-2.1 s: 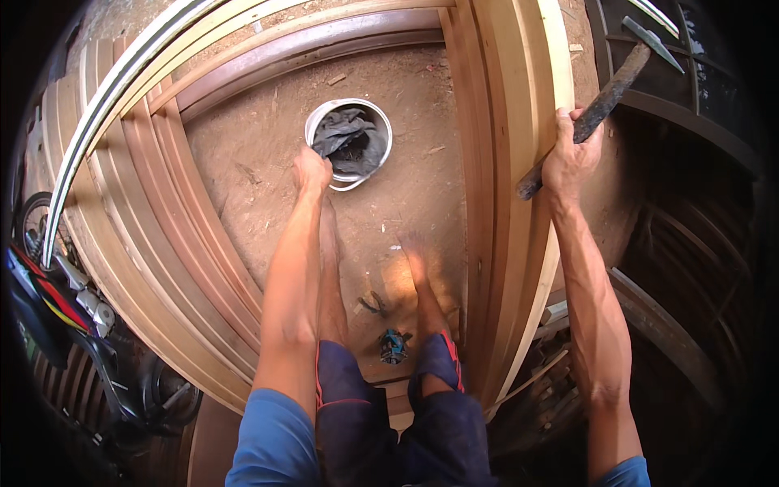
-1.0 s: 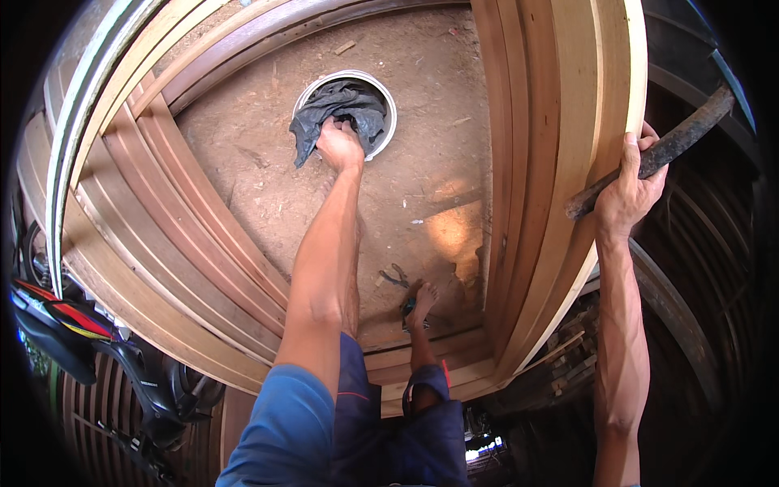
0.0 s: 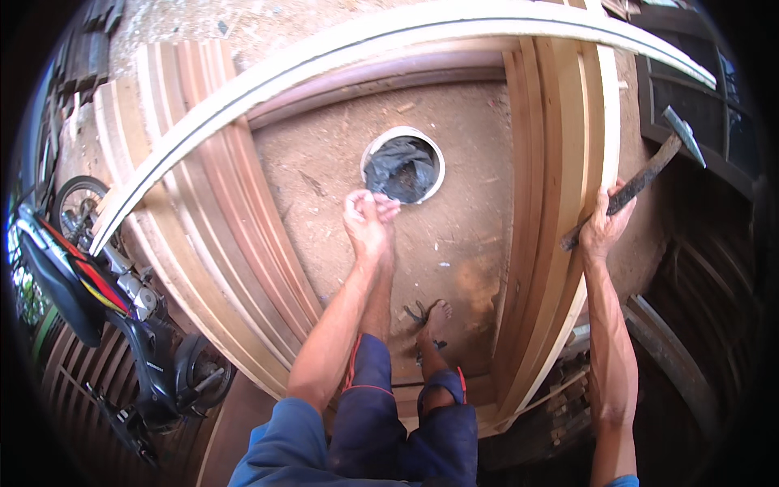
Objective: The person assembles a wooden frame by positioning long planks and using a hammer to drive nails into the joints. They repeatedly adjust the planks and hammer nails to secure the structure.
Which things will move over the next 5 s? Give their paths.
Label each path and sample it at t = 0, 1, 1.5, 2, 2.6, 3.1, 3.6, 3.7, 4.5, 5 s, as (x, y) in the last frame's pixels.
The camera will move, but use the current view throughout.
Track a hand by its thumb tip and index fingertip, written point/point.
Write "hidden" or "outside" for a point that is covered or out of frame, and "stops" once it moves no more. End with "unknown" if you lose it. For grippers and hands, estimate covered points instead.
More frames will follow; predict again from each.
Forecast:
hammer with dark handle: (640, 183) (227, 57) (626, 149) (625, 137) (634, 147) (542, 158) (319, 234) (319, 236) (163, 121) (151, 119)
long white plank: (353, 43) (279, 139) (389, 106) (389, 106) (389, 106) (389, 106) (389, 106) (389, 106) (345, 116) (376, 53)
light wooden door frame: (594, 170) (594, 170) (594, 170) (594, 181) (605, 183) (619, 118) (601, 89) (598, 85) (600, 224) (600, 224)
left hand: (368, 196)/(368, 192) (129, 265)/(131, 268) (191, 257)/(199, 251) (179, 250)/(187, 243) (183, 247)/(194, 240) (193, 251)/(196, 249) (206, 238)/(213, 241) (206, 237)/(215, 240) (129, 249)/(131, 250) (94, 236)/(95, 238)
right hand: (605, 187)/(617, 183) (238, 127)/(241, 110) (561, 179)/(584, 189) (599, 169)/(617, 181) (614, 173)/(624, 179) (483, 166)/(488, 173) (293, 268)/(300, 281) (297, 271)/(302, 283) (190, 154)/(189, 141) (197, 135)/(192, 123)

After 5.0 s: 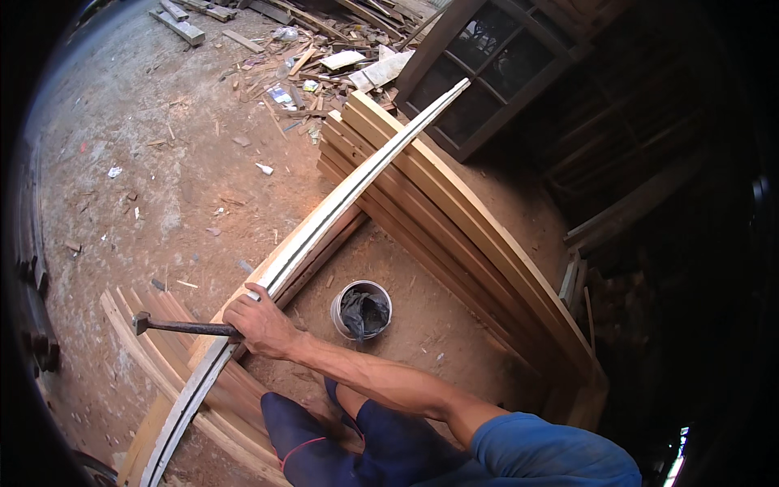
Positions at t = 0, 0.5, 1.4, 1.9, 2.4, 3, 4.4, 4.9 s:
hammer with dark handle: (192, 328) (289, 320) (379, 384) (257, 375) (201, 312) (217, 324) (227, 367) (421, 219)
long white plank: (292, 253) (288, 232) (279, 227) (280, 226) (271, 259) (280, 266) (311, 248) (328, 212)
left hand: outside (143, 468)/(145, 469) (144, 455)/(146, 458) (141, 451)/(144, 454) (154, 459)/(156, 463) (165, 471)/(167, 475) outside (272, 476)/(268, 476)
right hand: (238, 331)/(234, 319) (335, 339)/(332, 330) (399, 410)/(405, 400) (309, 388)/(301, 378) (249, 324)/(243, 315) (264, 335)/(254, 327) (278, 377)/(270, 368) (435, 251)/(439, 245)

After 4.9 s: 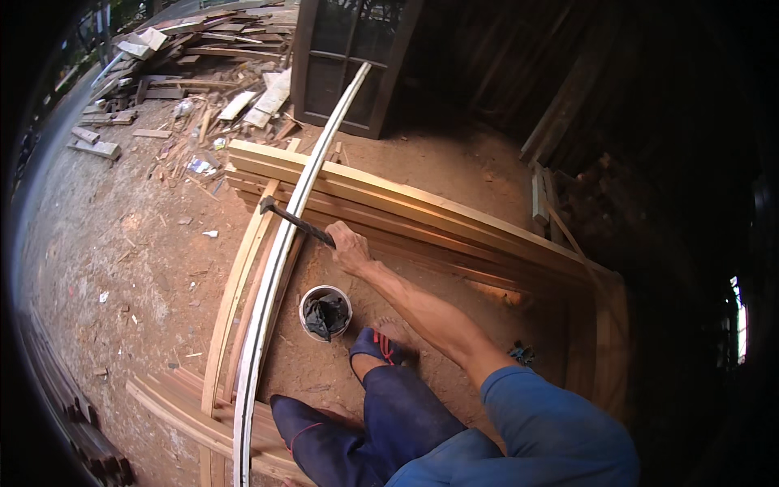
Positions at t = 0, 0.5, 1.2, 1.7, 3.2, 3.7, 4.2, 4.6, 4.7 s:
hammer with dark handle: (302, 224) (348, 178) (355, 182) (377, 191) (378, 267) (306, 360) (305, 298) (279, 278) (283, 278)
long white plank: (280, 250) (280, 250) (280, 250) (280, 250) (280, 250) (347, 315) (342, 319) (320, 302) (320, 313)
light wooden door frame: (426, 205) (427, 206) (404, 198) (419, 201) (423, 205) (407, 211) stops
left hand: (285, 476)/(286, 478) (256, 439)/(242, 443) (291, 484)/outside outside outside outside outside outside outside
right hand: (328, 243)/(328, 238) (365, 201)/(372, 187) (378, 197)/(381, 188) (400, 205)/(403, 196) (397, 280)/(398, 274) (336, 368)/(337, 347) (340, 319)/(344, 301) (317, 298)/(320, 279) (322, 299)/(324, 280)

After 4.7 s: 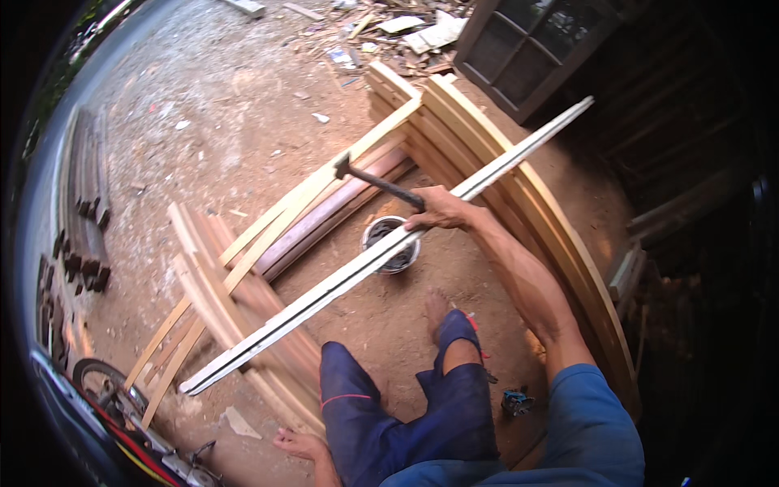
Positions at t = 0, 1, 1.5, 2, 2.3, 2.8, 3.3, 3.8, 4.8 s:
hammer with dark handle: (382, 185) (385, 184) (206, 259) (195, 279) (194, 277) (191, 277) (192, 280) (195, 283) (435, 234)
long white plank: (396, 241) (388, 250) (387, 252) (382, 261) (393, 245) (406, 235) (391, 246) (398, 244) (409, 241)
left hand: (277, 430)/(283, 433) (220, 387)/(224, 392) (225, 376)/(228, 382) (229, 378)/(235, 385) (239, 361)/(242, 369) (243, 357)/(246, 364) (244, 357)/(246, 363) unknown
right hand: (407, 228)/(420, 212) (393, 207)/(401, 206) (208, 280)/(218, 256) (201, 298)/(197, 269) (206, 300)/(199, 271) (209, 304)/(198, 275) (202, 303)/(205, 279) (201, 304)/(206, 278) (402, 233)/(435, 235)

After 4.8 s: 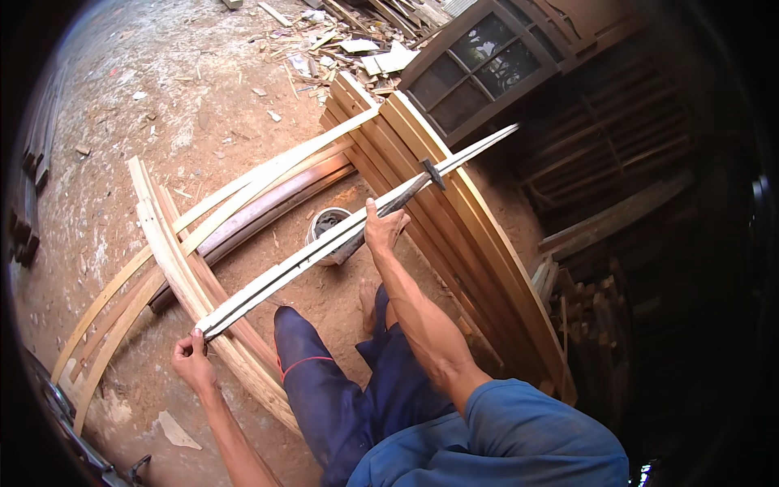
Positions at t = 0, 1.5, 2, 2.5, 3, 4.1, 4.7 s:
hammer with dark handle: (396, 205) (410, 140) (408, 98) (410, 106) (410, 107) (198, 196) (158, 214)
long white plank: (359, 222) (358, 210) (371, 237) (382, 245) (390, 239) (329, 232) (321, 233)
light wooden door frame: (493, 237) (493, 237) (456, 153) (459, 158) (456, 165) (457, 181) (457, 181)
left hand: (194, 329)/(196, 339) (193, 337)/(197, 347) (174, 365)/(177, 378) (169, 381)/(173, 388) (176, 374)/(180, 383) (199, 332)/(198, 340) (205, 321)/(206, 330)
right hand: (369, 201)/(393, 207) (404, 153)/(404, 160) (413, 106)/(416, 102) (413, 115)/(414, 109) (416, 115)/(418, 110) (196, 204)/(200, 188) (158, 227)/(160, 199)

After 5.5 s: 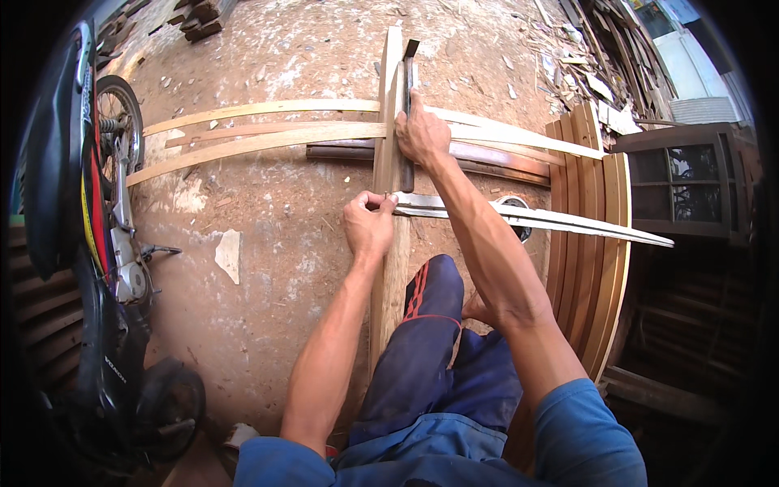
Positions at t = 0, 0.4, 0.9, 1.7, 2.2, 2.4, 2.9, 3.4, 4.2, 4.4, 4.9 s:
hammer with dark handle: (409, 97) (408, 96) (513, 159) (508, 191) (509, 193) (508, 193) (508, 192) (508, 193) (502, 191) stops
long white plank: (548, 220) (539, 220) (509, 217) (505, 214) (506, 214) (507, 214) (507, 215) (508, 214) (523, 220) (527, 220) (530, 220)
small metal nail: hidden hidden hidden hidden (379, 187) (379, 187) (378, 187) (378, 187) (381, 181) (396, 178) (403, 184)
left hand: (392, 198)/(384, 206) (391, 196)/(382, 203) (390, 195)/(382, 203) (389, 198)/(379, 200) (387, 196)/(378, 200) (387, 196)/(377, 199) (388, 196)/(378, 201) (387, 196)/(378, 201) (389, 187)/(381, 187) (400, 183)/(398, 180) (405, 185)/(404, 183)
right hand: (403, 113)/(417, 93) (402, 110)/(419, 91) (492, 165)/(501, 160) (484, 205)/(496, 202) (484, 205)/(495, 197) (483, 205)/(495, 195) (483, 204)/(495, 202) stops

